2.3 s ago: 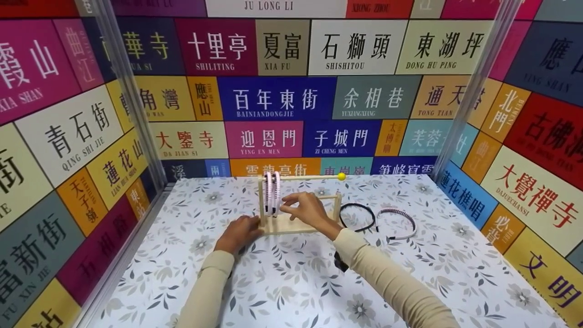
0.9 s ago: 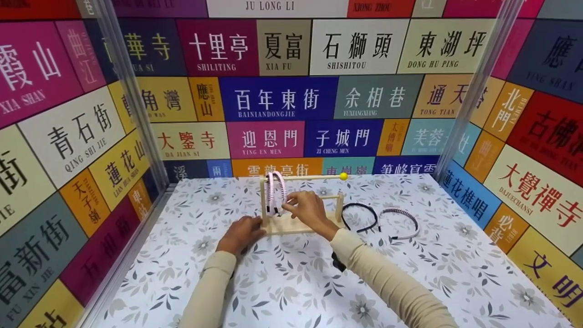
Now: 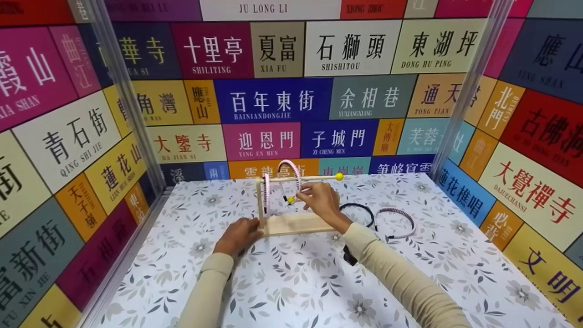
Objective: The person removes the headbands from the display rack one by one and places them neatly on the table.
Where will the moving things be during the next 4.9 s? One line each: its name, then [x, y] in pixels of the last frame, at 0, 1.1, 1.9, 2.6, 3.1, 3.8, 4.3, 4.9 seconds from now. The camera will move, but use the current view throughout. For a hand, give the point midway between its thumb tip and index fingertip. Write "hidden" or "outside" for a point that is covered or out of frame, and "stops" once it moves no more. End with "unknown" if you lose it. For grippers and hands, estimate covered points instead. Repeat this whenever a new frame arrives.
pale pink toothed headband with black tips: [290, 179] [313, 172] [333, 169] [349, 171] [360, 183] [361, 219] [357, 232] [355, 239]
right hand: [301, 189] [326, 179] [347, 177] [362, 180] [374, 191] [380, 225] [374, 239] [376, 244]

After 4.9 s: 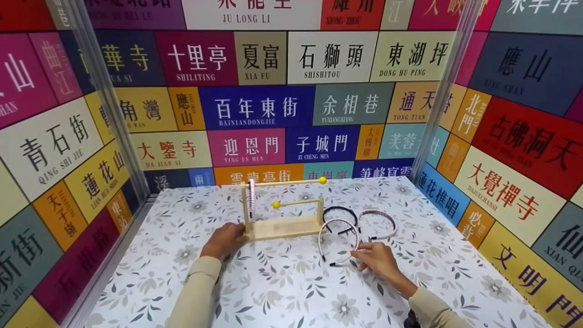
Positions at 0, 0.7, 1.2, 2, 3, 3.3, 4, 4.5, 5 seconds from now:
pale pink toothed headband with black tips: [338, 241] [334, 252] stops
light pink toothed headband with black tips: [251, 199] [251, 199] [251, 199] [251, 199] [251, 199] [251, 199] [253, 195] [259, 189] [266, 183]
right hand: [358, 245] [361, 248] [359, 234] [300, 210] [260, 208] [258, 209] [261, 208] [268, 202] [274, 197]

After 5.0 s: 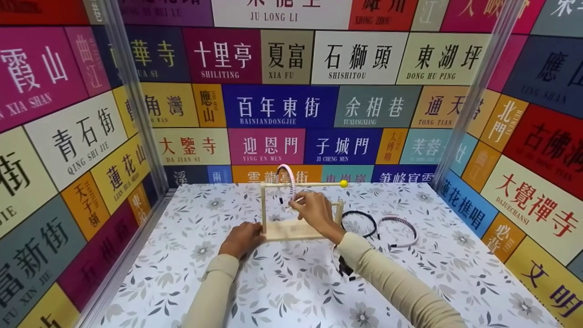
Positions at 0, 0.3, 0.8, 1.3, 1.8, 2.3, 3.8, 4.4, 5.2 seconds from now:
light pink toothed headband with black tips: [286, 184] [291, 181] [305, 179] [322, 177] [337, 174] [355, 177] [385, 223] [395, 246] [398, 259]
right hand: [294, 198] [300, 195] [314, 192] [331, 190] [348, 186] [363, 189] [403, 236] [412, 259] [424, 262]

